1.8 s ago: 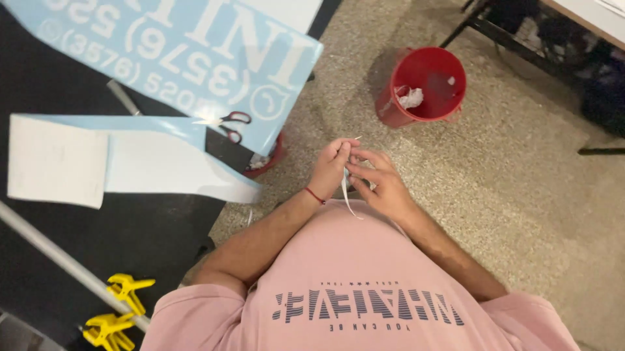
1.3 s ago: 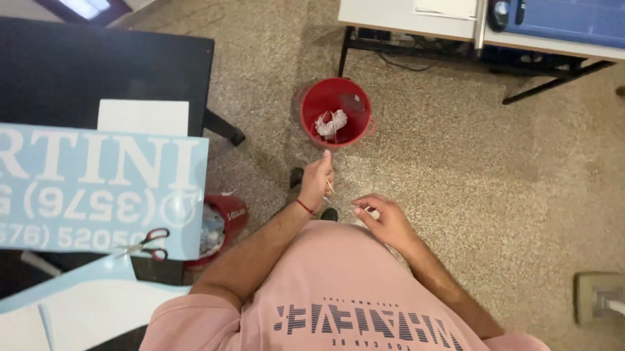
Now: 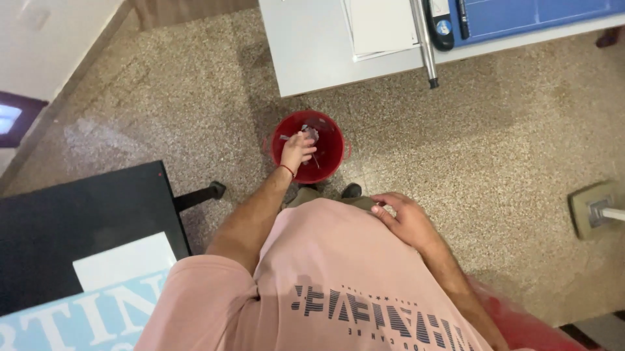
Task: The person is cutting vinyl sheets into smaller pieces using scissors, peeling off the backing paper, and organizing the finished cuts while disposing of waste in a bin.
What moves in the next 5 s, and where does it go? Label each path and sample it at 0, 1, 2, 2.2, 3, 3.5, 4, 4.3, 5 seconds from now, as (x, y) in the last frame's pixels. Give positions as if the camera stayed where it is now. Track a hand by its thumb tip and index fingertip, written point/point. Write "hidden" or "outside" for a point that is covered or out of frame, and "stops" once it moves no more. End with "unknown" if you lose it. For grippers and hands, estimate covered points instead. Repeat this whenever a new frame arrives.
scissors with black and red handles: outside outside outside (197, 349) outside outside outside outside outside
left hand: (301, 131)/(308, 132) (308, 334)/(305, 328) outside outside outside outside outside outside outside
right hand: (373, 207)/(371, 198) (312, 300)/(301, 294) (220, 337)/(204, 329) (221, 327)/(204, 325) outside outside outside outside outside

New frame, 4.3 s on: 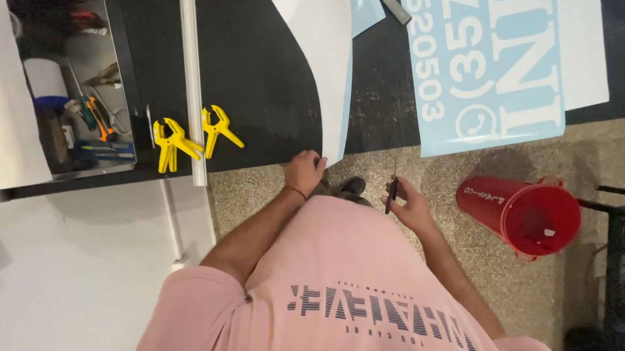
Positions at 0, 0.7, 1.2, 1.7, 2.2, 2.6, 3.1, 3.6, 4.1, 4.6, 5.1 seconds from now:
scissors with black and red handles: (393, 188) (371, 180) (363, 178) (366, 170) (366, 166) (367, 173) (363, 178) (365, 179) (366, 181) (346, 170) (366, 176)
long white vinyl sheet with blue edge: (324, 44) (331, 61) (328, 56) (327, 51) (334, 48) (334, 39) (312, 26) (307, 23) (307, 26) (284, 11) (299, 13)
left hand: (327, 160)/(318, 160) (353, 162)/(347, 145) (328, 136)/(326, 130) (340, 129)/(324, 115) (353, 134)/(348, 86) (357, 127)/(354, 69) (348, 134)/(348, 72) (347, 138)/(348, 74) (348, 143)/(349, 80) (335, 135)/(340, 68) (355, 135)/(353, 70)
right hand: (382, 201)/(393, 177) (363, 188)/(360, 179) (357, 189)/(357, 179) (360, 181)/(359, 174) (360, 182)/(356, 171) (358, 188)/(354, 186) (354, 193)/(352, 190) (358, 195)/(355, 178) (361, 198)/(358, 184) (343, 190)/(346, 169) (359, 192)/(357, 189)

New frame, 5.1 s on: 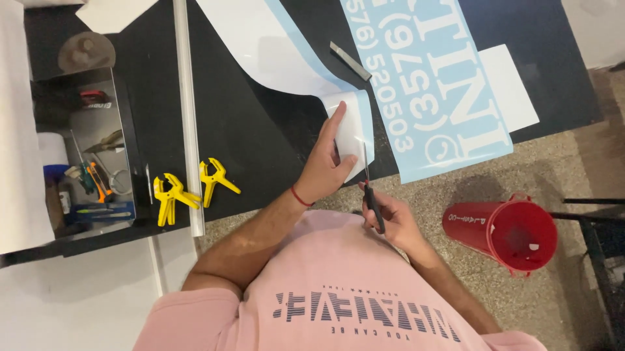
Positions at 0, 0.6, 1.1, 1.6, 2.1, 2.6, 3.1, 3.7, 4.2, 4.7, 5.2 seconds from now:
scissors with black and red handles: (368, 188) (370, 187) (369, 190) (371, 193) (371, 195) (374, 193) (374, 193) (377, 195) (383, 187) (383, 182) (383, 180)
long white vinyl sheet with blue edge: (295, 66) (293, 68) (297, 75) (312, 83) (313, 86) (313, 91) (316, 93) (318, 80) (310, 70) (311, 78) (312, 81)
left hand: (352, 158)/(344, 104) (351, 158)/(342, 104) (348, 162)/(341, 108) (354, 171)/(350, 118) (357, 174)/(352, 121) (360, 186)/(358, 134) (360, 190)/(358, 139) (359, 145)/(346, 98) (367, 148)/(354, 98) (365, 157)/(354, 106) (366, 165)/(357, 117)
right hand: (363, 209)/(359, 208) (362, 208)/(358, 208) (360, 210)/(360, 216) (363, 213)/(363, 214) (362, 216)/(360, 221) (364, 212)/(364, 223) (363, 209)/(360, 217) (361, 213)/(363, 202) (367, 203)/(371, 206) (368, 200)/(371, 192) (368, 198)/(372, 188)

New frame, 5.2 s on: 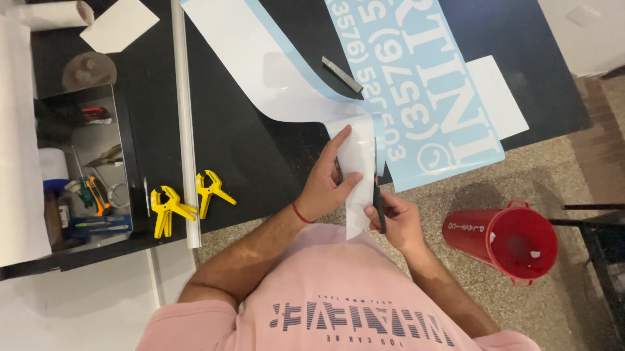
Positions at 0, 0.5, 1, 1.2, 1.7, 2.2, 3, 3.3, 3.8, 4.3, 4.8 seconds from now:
scissors with black and red handles: (376, 189) (376, 188) (381, 196) (381, 196) (379, 197) (380, 194) (383, 185) (384, 182) (393, 187) (390, 185) (390, 180)
long white vinyl sheet with blue edge: (303, 96) (305, 98) (317, 95) (319, 94) (316, 102) (319, 106) (324, 115) (326, 119) (345, 108) (348, 111) (347, 117)
left hand: (358, 175)/(347, 129) (357, 178)/(344, 132) (356, 141)/(334, 98) (356, 145)/(333, 100) (354, 147)/(330, 102) (358, 156)/(337, 109) (363, 170)/(347, 125) (365, 175)/(349, 130) (344, 122)/(322, 86) (342, 132)/(317, 97) (343, 138)/(320, 105)
right hand: (362, 208)/(366, 198) (361, 208)/(367, 193) (364, 217)/(368, 202) (366, 215)/(369, 199) (365, 217)/(368, 203) (361, 212)/(368, 197) (365, 204)/(371, 190) (365, 200)/(372, 187) (375, 206)/(378, 188) (371, 203)/(377, 190) (370, 199)/(376, 188)

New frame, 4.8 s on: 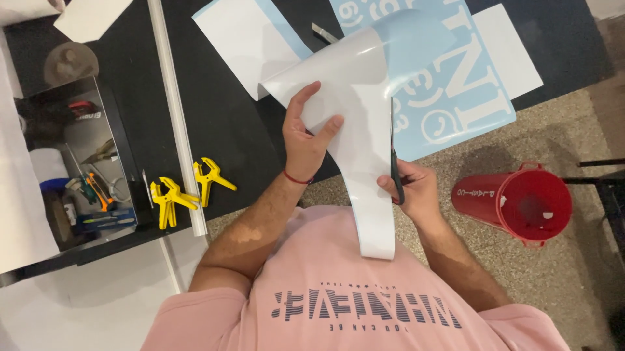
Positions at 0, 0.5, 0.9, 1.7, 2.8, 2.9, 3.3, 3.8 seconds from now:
scissors with black and red handles: (394, 156) (394, 153) (397, 150) (399, 145) (393, 154) (394, 155) (391, 168) (392, 175)
long white vinyl sheet with blue edge: (342, 93) (342, 97) (344, 98) (344, 105) (342, 127) (343, 129) (336, 137) (334, 144)
left hand: (339, 116)/(312, 82) (344, 123)/(320, 89) (346, 130)/(325, 95) (349, 138)/(332, 105) (347, 168)/(335, 138) (347, 175)/(337, 145) (345, 188)/(338, 160) (346, 199)/(341, 173)
right hand: (373, 178)/(380, 164) (376, 173)/(383, 161) (378, 168)/(384, 158) (380, 162)/(386, 162) (379, 169)/(387, 180) (382, 167)/(388, 181) (383, 177)/(391, 191) (386, 180)/(394, 196)

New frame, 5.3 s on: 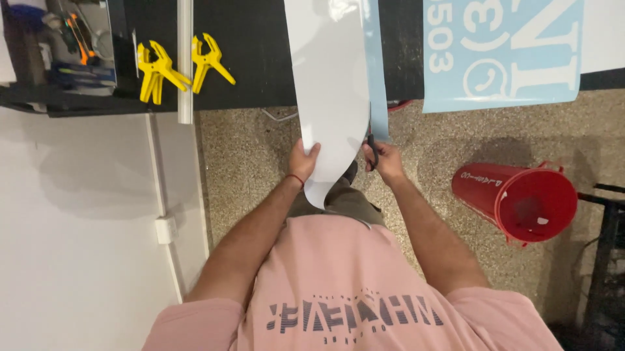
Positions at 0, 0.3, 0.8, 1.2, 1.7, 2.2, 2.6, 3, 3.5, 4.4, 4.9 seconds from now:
scissors with black and red handles: (371, 142) (371, 140) (368, 135) (370, 136) (369, 132) (371, 126) (370, 120) (371, 117) (371, 115) (372, 98) (370, 95)
left hand: (320, 142)/(312, 143) (319, 144)/(310, 146) (318, 150)/(307, 151) (318, 150)/(307, 151) (316, 154)/(305, 154) (317, 157)/(307, 155) (318, 160)/(308, 159) (318, 164)/(307, 161) (317, 166)/(307, 164) stops
right hand: (362, 144)/(365, 153) (361, 145)/(364, 153) (359, 141)/(363, 148) (359, 143)/(362, 146) (359, 137)/(364, 144) (361, 130)/(367, 142) (359, 122)/(364, 134) (360, 120)/(364, 131) (358, 117)/(364, 129) (362, 99)/(368, 112) (352, 106)/(363, 106)

